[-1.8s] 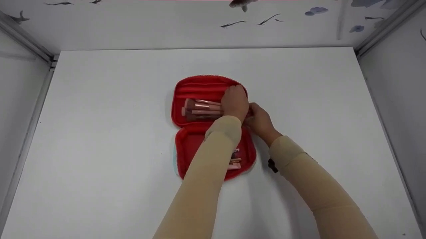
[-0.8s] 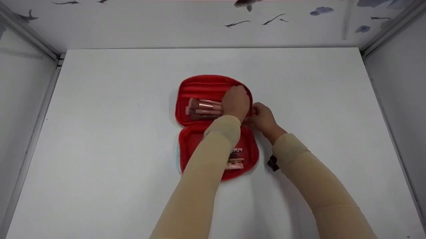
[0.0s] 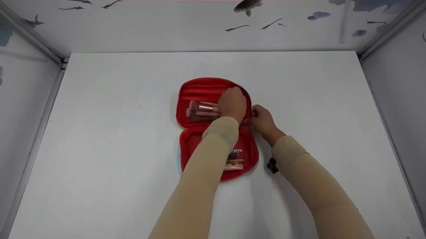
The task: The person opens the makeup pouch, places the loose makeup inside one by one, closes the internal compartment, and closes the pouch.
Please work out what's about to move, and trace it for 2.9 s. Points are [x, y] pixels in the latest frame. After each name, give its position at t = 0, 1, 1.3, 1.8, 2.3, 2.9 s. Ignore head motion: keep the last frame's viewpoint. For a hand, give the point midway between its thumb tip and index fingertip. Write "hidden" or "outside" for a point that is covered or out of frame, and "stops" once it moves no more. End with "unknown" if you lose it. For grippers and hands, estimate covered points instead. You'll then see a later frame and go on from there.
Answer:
left hand: [244, 98] [222, 100] [215, 100] [206, 97] [193, 97] [191, 99]

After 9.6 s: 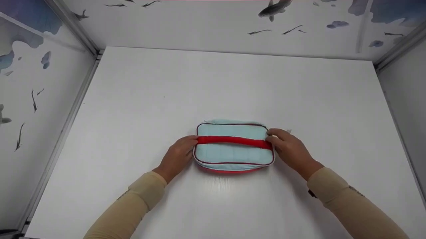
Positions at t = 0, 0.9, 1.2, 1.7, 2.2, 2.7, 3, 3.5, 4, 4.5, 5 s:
light blue makeup pouch with red lining and handle: [234, 146] [234, 147] [234, 147] [234, 147] [234, 147] [234, 147] [235, 147] [235, 147] [235, 147] [232, 145] [226, 140]
left hand: [201, 145] [200, 130] [209, 121] [228, 118] [240, 119] [247, 123] [249, 124] [250, 125] [248, 125] [238, 123] [226, 116]
right hand: [271, 143] [275, 133] [273, 129] [266, 124] [262, 125] [265, 127] [264, 127] [264, 127] [263, 125] [264, 123] [267, 129]

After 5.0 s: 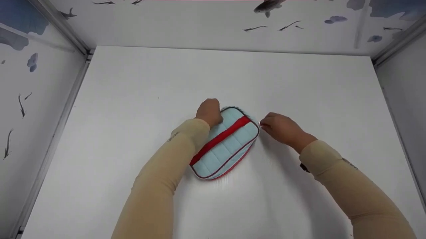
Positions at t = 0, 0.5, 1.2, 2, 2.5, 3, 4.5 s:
light blue makeup pouch with red lining and handle: [223, 142] [224, 140] [232, 139] [229, 140] [228, 141] [231, 142] [232, 141]
left hand: [222, 117] [217, 115] [215, 123] [210, 121] [212, 120] [209, 127] [240, 109]
right hand: [264, 129] [264, 126] [259, 110] [262, 124] [262, 136] [260, 125] [254, 119]

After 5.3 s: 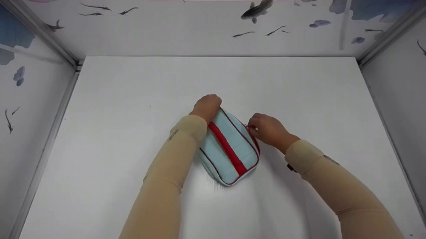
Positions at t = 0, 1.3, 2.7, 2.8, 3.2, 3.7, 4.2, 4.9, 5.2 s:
light blue makeup pouch with red lining and handle: [227, 145] [225, 144] [229, 146] [229, 146] [227, 145] [221, 137] [214, 133] [218, 135] [225, 138]
left hand: [219, 109] [195, 126] [243, 119] [243, 120] [244, 121] [235, 112] [224, 106] [218, 104] [219, 108]
right hand: [251, 131] [265, 128] [261, 123] [261, 123] [260, 123] [261, 124] [261, 131] [258, 133] [263, 124]

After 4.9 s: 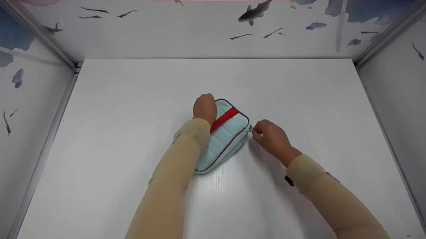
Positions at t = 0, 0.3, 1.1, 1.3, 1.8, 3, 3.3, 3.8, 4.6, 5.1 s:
light blue makeup pouch with red lining and handle: [216, 136] [222, 139] [226, 143] [226, 143] [225, 143] [224, 145] [225, 141] stops
left hand: [215, 106] [217, 110] [210, 121] [209, 126] [209, 137] [207, 151] [209, 151] [207, 146] [194, 111] [203, 112]
right hand: [256, 134] [260, 126] [254, 120] [254, 120] [256, 130] [248, 139] [247, 131] [250, 128] [268, 157] [261, 163]

